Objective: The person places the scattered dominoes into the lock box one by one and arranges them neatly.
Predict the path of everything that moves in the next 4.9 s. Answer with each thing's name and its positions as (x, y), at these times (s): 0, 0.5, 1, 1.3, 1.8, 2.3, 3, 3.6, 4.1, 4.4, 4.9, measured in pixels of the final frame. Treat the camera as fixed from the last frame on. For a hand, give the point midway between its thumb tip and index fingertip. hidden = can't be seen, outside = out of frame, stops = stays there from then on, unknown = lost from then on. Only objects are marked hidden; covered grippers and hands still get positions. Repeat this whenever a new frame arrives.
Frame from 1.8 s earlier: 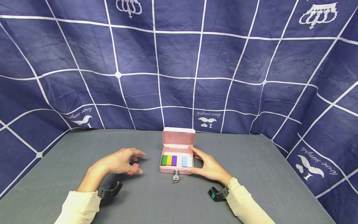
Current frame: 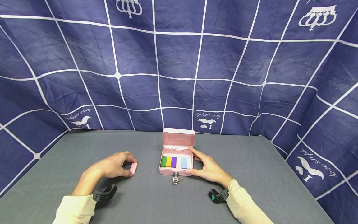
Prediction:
pink domino: (134, 168) (134, 166) (137, 164) (141, 161) (146, 157) (149, 156) (151, 156) (157, 154) (163, 154) (165, 154) (171, 156)
left hand: (131, 174) (132, 172) (136, 167) (139, 164) (145, 161) (147, 159) (150, 158) (155, 157) (161, 157) (163, 156) (170, 158)

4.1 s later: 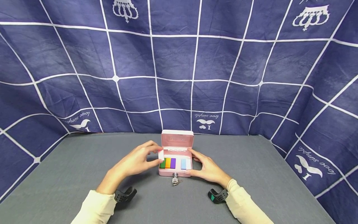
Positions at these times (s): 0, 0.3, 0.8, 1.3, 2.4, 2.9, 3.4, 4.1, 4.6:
pink domino: (161, 155) (163, 155) (169, 157) (174, 159) (179, 162) stops
left hand: (160, 158) (162, 157) (168, 159) (173, 161) (178, 165) (178, 166) (177, 166) (177, 166) (179, 163)

